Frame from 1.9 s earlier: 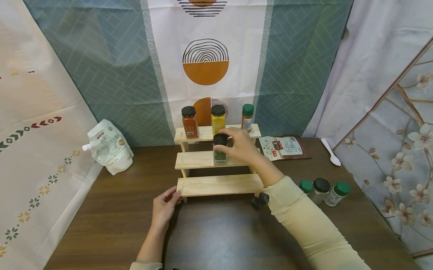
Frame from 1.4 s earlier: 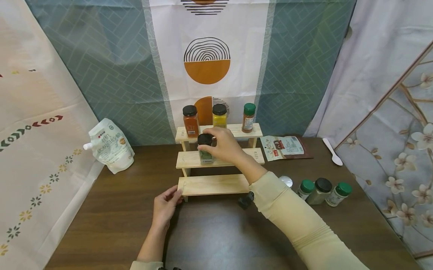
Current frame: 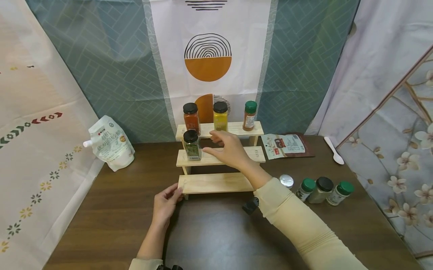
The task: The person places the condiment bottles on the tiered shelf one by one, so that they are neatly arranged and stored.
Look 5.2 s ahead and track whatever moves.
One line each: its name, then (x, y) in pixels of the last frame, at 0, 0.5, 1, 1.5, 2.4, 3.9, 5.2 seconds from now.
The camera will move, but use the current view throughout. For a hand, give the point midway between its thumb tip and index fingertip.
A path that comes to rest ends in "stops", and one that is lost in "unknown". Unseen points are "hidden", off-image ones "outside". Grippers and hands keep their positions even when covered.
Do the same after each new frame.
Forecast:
silver-lidded jar of brown spice: (286, 183) (286, 183) (286, 183) (286, 183) (284, 189) (283, 167) (249, 147)
right hand: (204, 142) (225, 147) (244, 149) (265, 155) (282, 180) (282, 160) (245, 138)

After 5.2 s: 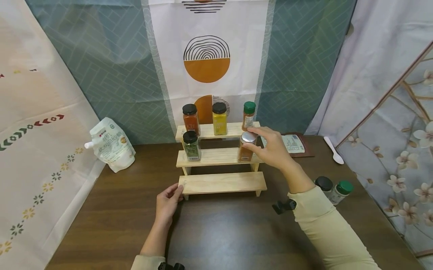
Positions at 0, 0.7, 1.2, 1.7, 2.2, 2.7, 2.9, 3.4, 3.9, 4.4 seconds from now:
silver-lidded jar of brown spice: (247, 147) (227, 146) (220, 146) stops
right hand: (243, 138) (222, 137) (215, 136) (230, 138) (255, 146) (272, 150) (279, 152) (295, 164) (300, 178) (303, 184)

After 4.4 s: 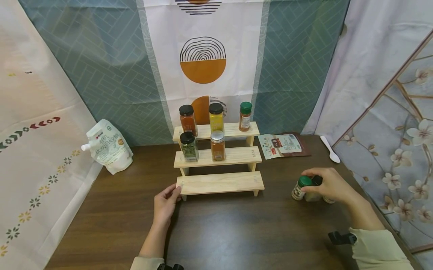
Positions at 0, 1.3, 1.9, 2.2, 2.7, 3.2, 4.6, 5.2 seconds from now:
green-capped bottle of pale seasoning: (301, 188) (278, 153) (258, 144) (252, 144) stops
right hand: (300, 183) (278, 148) (258, 137) (249, 137) (246, 136) (255, 141) (306, 167) (313, 183)

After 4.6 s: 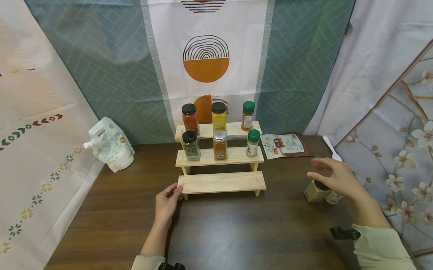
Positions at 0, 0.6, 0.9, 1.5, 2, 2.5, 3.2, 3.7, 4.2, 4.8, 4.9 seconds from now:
black-lidded jar of beige powder: (316, 191) (318, 190) (317, 190) (304, 184) (288, 176) (268, 172) (239, 172) (224, 174) (210, 174) (206, 175) (205, 175)
right hand: (308, 168) (315, 184) (315, 184) (302, 178) (286, 169) (265, 165) (234, 167) (216, 168) (201, 170) (200, 169) (206, 168)

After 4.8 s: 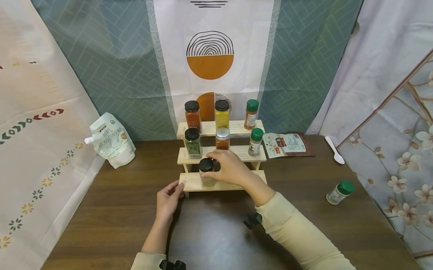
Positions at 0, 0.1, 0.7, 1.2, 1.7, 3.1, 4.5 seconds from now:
green-capped bottle with white label: (340, 193) (340, 193) (340, 193) (340, 193) (340, 193) (331, 187) (259, 172)
right hand: (202, 167) (208, 166) (244, 164) (276, 163) (308, 168) (326, 180) (251, 165)

